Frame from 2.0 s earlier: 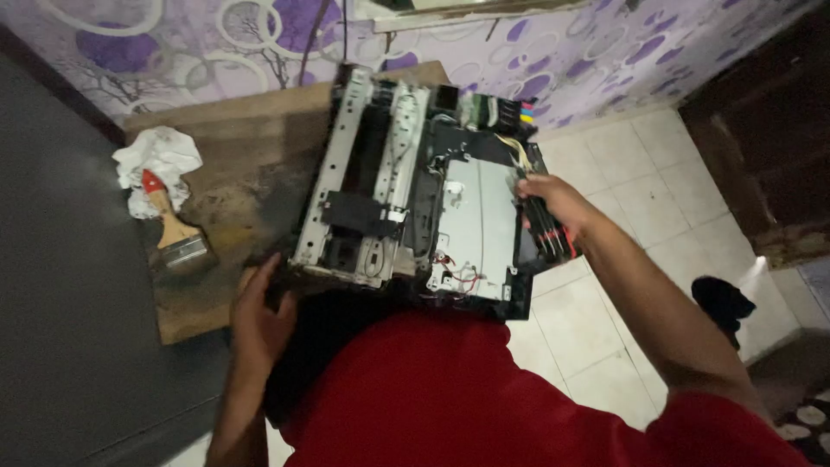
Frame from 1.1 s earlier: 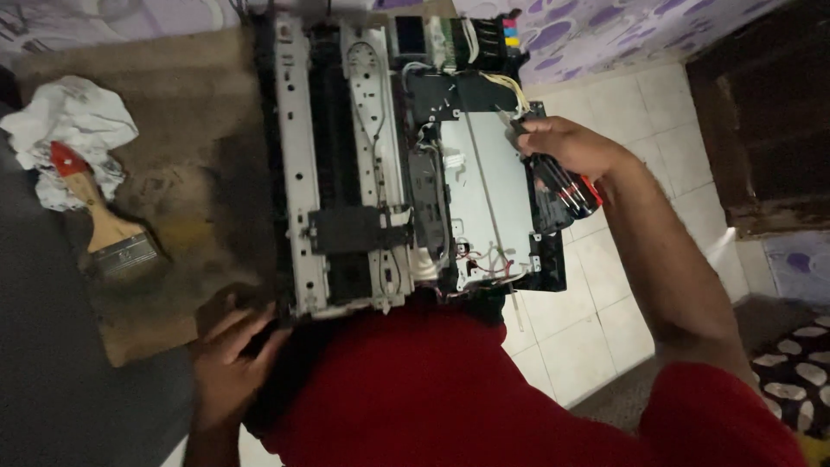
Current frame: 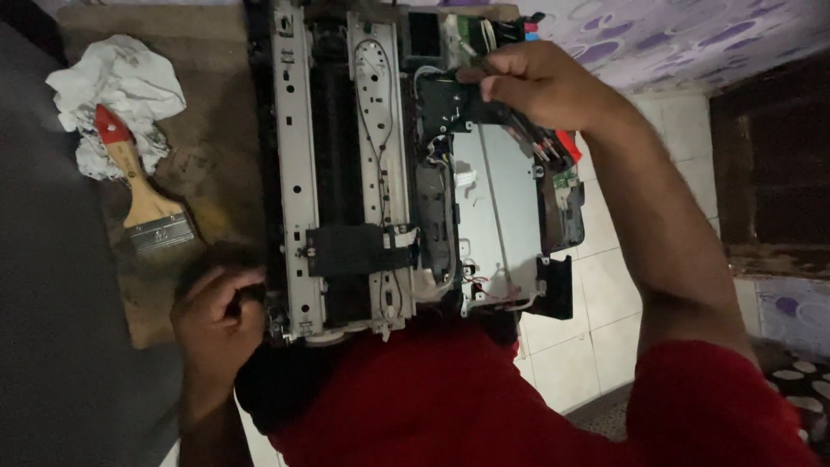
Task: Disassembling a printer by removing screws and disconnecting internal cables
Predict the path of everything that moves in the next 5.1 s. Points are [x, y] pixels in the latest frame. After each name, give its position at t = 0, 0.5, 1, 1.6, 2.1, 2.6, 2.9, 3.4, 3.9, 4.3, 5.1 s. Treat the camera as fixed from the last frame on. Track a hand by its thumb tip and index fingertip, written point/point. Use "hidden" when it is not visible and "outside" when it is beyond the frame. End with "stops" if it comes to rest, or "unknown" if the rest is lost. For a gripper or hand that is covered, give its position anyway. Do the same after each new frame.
black and red multi-bit screwdriver: [534, 134] [533, 139] [583, 213] [564, 266] [548, 309] [586, 287] [611, 293] [583, 268] [475, 229] [452, 227] [434, 237]
left hand: [240, 297]/[264, 276] [243, 295]/[262, 274] [229, 284]/[243, 274] [484, 371]/[443, 380] [518, 332]/[480, 363] [482, 317]/[468, 338] [481, 307]/[471, 327] [413, 292]/[396, 240] [338, 298]/[347, 225] [348, 286]/[346, 236] [337, 265]/[349, 251]
right hand: [481, 88]/[514, 101] [477, 101]/[507, 116] [551, 223]/[526, 211] [492, 370]/[481, 357] [518, 344]/[483, 304] [622, 325]/[572, 232] [550, 340]/[542, 273] [487, 321]/[470, 278] [406, 292]/[401, 263] [397, 294]/[386, 260] [390, 315]/[376, 283]

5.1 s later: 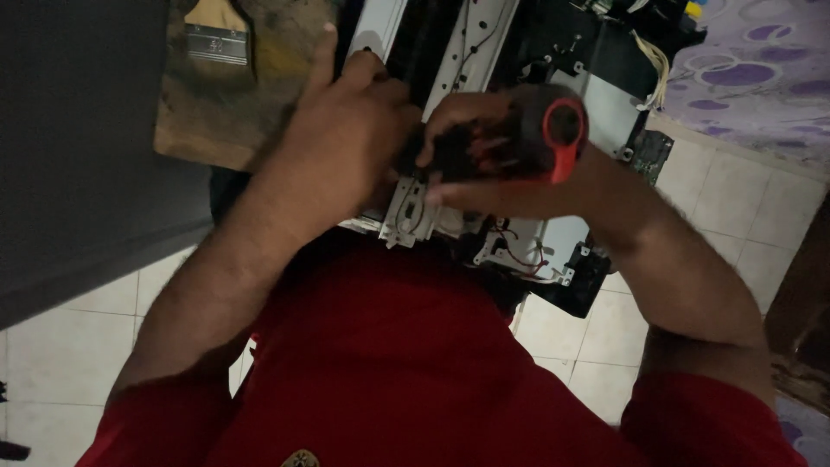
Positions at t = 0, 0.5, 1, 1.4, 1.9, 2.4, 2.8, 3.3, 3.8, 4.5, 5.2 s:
black and red multi-bit screwdriver: [512, 140] [525, 75] [519, 97] [523, 95] [632, 159] [605, 164] [602, 162] [594, 123] [621, 150] [593, 176] [593, 166]
left hand: [386, 150]/[404, 140] [387, 177]/[411, 136] [385, 150]/[403, 146] [388, 154]/[405, 143] [390, 174]/[399, 141] [394, 174]/[400, 149] [387, 157]/[401, 147] [397, 172]/[413, 136] [379, 169]/[411, 136] [385, 181]/[417, 129] [373, 163]/[417, 130]
right hand: [425, 206]/[426, 164] [443, 164]/[442, 129] [428, 180]/[433, 143] [434, 166]/[440, 129] [521, 188]/[524, 151] [501, 192]/[508, 158] [497, 192]/[502, 158] [478, 168]/[497, 137] [502, 173]/[513, 146] [501, 183]/[506, 142] [503, 179]/[513, 139]

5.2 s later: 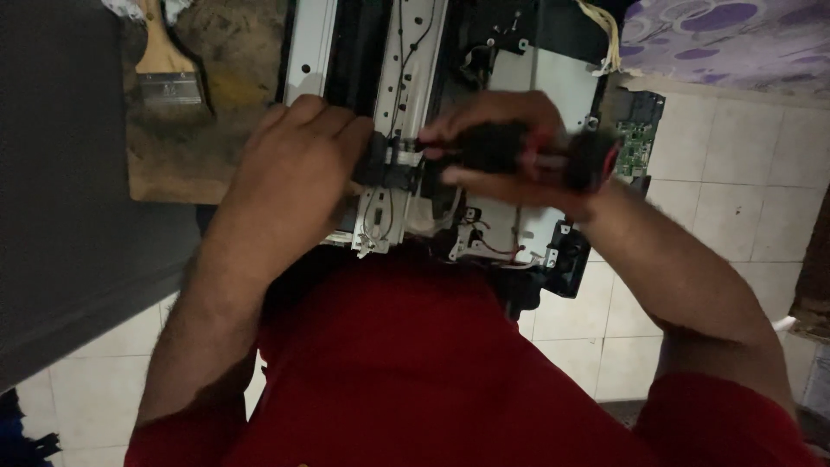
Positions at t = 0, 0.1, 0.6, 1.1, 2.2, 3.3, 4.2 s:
black and red multi-bit screwdriver: [529, 153] [505, 209] [539, 139] [547, 140] [513, 223] [604, 219] [452, 243]
left hand: [329, 182]/[363, 143] [334, 193]/[362, 141] [350, 192]/[366, 136] [339, 184]/[370, 132] [370, 197]/[377, 139] [358, 193]/[380, 142] [353, 180]/[360, 146]
right hand: [446, 180]/[445, 139] [469, 233]/[431, 198] [453, 168]/[450, 133] [462, 171]/[458, 132] [430, 176]/[415, 158] [507, 247]/[509, 196] [393, 262]/[408, 237]

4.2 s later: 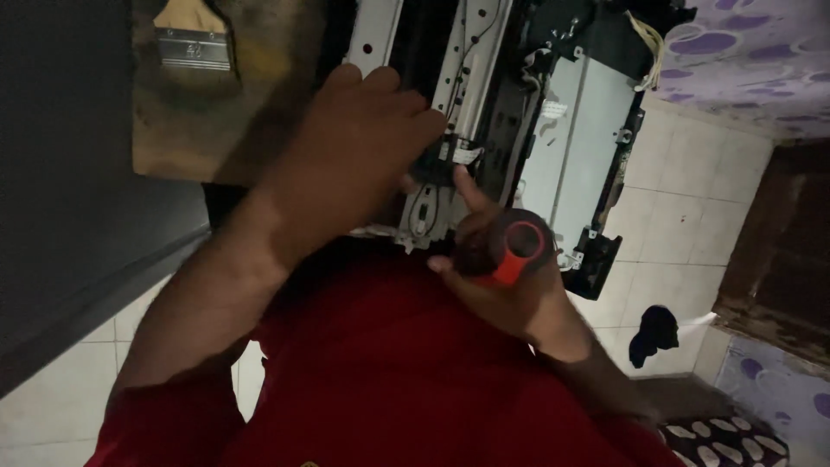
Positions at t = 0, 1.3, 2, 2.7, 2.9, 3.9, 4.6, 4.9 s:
black and red multi-bit screwdriver: [503, 246] [638, 283] [620, 222] [563, 172] [563, 167] [548, 159] [533, 64] [566, 80]
left hand: [401, 175]/[421, 142] [483, 293]/[459, 249] [394, 208]/[432, 129] [392, 152]/[406, 148] [384, 150]/[403, 153] [392, 152]/[409, 149] [399, 185]/[423, 138] [402, 154]/[418, 146]
right hand: [439, 262]/[457, 237] [517, 315]/[519, 273] [495, 231]/[502, 189] [452, 198]/[461, 170] [450, 199]/[463, 169] [438, 194]/[441, 175] [449, 134]/[445, 139] [460, 146]/[456, 148]

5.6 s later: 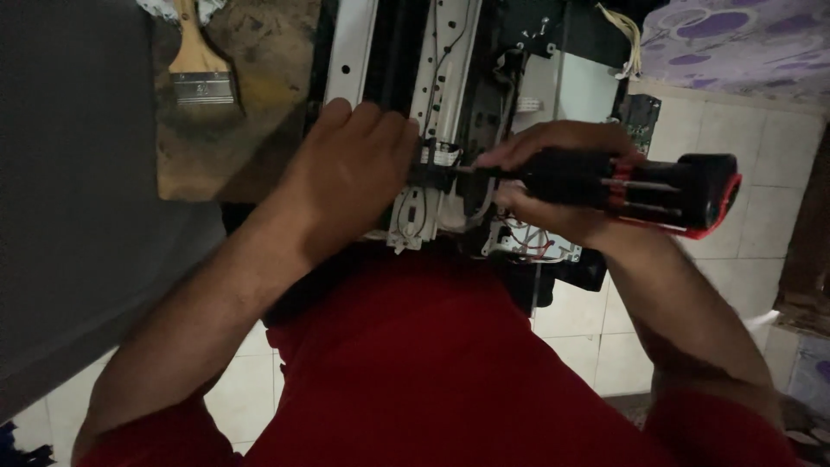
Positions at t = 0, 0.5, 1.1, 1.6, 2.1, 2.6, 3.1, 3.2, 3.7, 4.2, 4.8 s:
black and red multi-bit screwdriver: [616, 185] [584, 173] [605, 149] [578, 164] [510, 257] [560, 176] [551, 188] [568, 140] [519, 248] [562, 200] [534, 234]
left hand: [375, 153]/[400, 140] [376, 159]/[407, 123] [383, 156]/[403, 139] [393, 172]/[412, 133] [385, 171]/[413, 132] [393, 175]/[414, 133] [384, 174]/[410, 141] [379, 177]/[414, 137] [382, 178]/[410, 143] [389, 189]/[418, 137] [387, 162]/[416, 138]
right hand: [493, 195]/[502, 169] [479, 193]/[484, 173] [484, 183]/[492, 153] [478, 175]/[487, 147] [467, 200]/[459, 187] [472, 176]/[471, 151] [466, 177]/[461, 149] [478, 150]/[488, 134] [465, 187]/[433, 163] [481, 191]/[465, 166] [472, 187]/[477, 181]

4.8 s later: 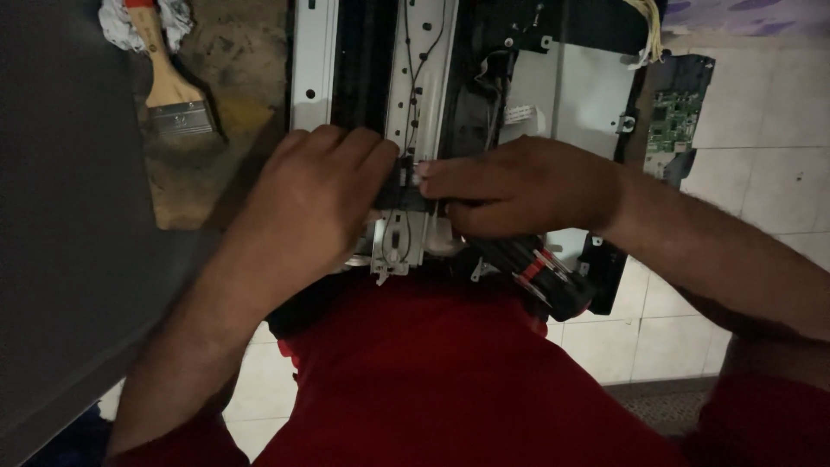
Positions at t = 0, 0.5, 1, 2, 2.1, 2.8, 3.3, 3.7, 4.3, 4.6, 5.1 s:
black and red multi-bit screwdriver: [525, 266] [572, 194] outside outside outside [797, 211] [771, 162] outside [552, 85] [568, 83] [487, 115]
small black plastic cover: [394, 187] [398, 183] [549, 206] [558, 162] stops
left hand: [359, 195]/[386, 169] [367, 219]/[403, 150] [526, 243]/[564, 168] [274, 262]/[288, 222] [271, 251]/[278, 214] [299, 223]/[299, 177] [453, 232]/[422, 242] [419, 227]/[407, 228] [438, 218]/[419, 217] [434, 215]/[423, 195] [452, 222]/[421, 207]
right hand: [458, 211]/[460, 208] [471, 194]/[463, 167] [763, 235]/[822, 218] [646, 291]/[684, 271] [659, 303]/[693, 272] [783, 280]/[715, 206] [661, 220]/[662, 133] [793, 162]/[744, 117] [457, 179]/[474, 105] [461, 169]/[482, 98] [439, 198]/[457, 178]

